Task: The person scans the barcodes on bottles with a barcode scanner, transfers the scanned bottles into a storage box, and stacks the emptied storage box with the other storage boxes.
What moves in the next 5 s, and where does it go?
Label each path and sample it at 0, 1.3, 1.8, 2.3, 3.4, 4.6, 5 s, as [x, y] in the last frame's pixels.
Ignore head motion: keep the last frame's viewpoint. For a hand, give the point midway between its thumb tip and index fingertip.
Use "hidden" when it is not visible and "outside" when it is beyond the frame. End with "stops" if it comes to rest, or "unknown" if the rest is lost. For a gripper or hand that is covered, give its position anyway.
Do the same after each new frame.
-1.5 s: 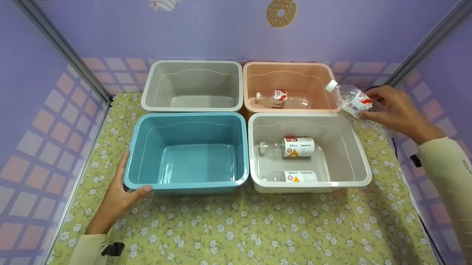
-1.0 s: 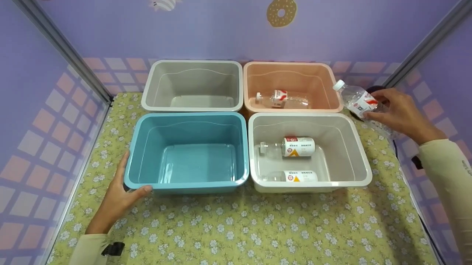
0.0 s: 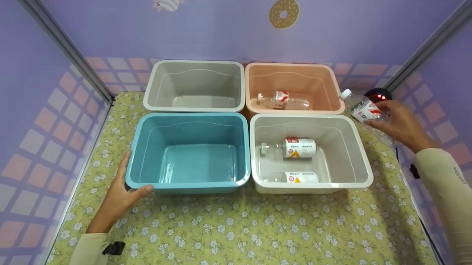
clear bottle with red and white label: [367, 112] [369, 116] [373, 112] [375, 107] [360, 98] [336, 94] [329, 93]
right hand: [367, 113] [367, 118] [372, 113] [375, 108] [361, 100] [338, 95] [330, 94]

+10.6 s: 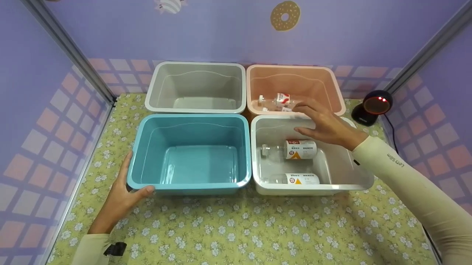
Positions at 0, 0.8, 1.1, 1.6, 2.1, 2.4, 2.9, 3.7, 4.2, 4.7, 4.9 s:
clear bottle with white label and orange triangle: [291, 150] [291, 150] [291, 150] [291, 151] [291, 151] [290, 151] [289, 156] [290, 149] [294, 145] [302, 134] [305, 131]
right hand: [291, 118] [286, 137] [284, 142] [284, 147] [282, 149] [281, 149] [281, 152] [281, 147] [286, 142] [294, 132] [298, 129]

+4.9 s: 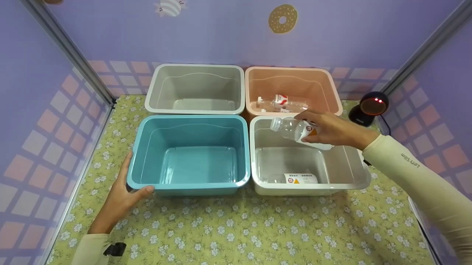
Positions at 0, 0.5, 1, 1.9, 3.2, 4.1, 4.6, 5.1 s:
clear bottle with white label and orange triangle: [302, 132] [308, 127] [317, 121] [336, 111] [351, 108] [361, 112] [365, 115] [366, 114]
right hand: [296, 130] [302, 123] [311, 116] [330, 107] [345, 104] [355, 106] [360, 110] [360, 109]

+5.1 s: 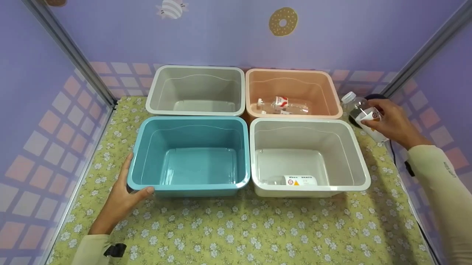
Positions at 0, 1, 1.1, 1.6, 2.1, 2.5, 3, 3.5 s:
clear bottle with white label and orange triangle: [366, 116] [358, 110] [355, 110] [346, 108] [337, 106] [332, 105] [325, 103] [316, 101]
right hand: [360, 111] [353, 105] [352, 104] [342, 103] [332, 102] [328, 101] [321, 101] [310, 98]

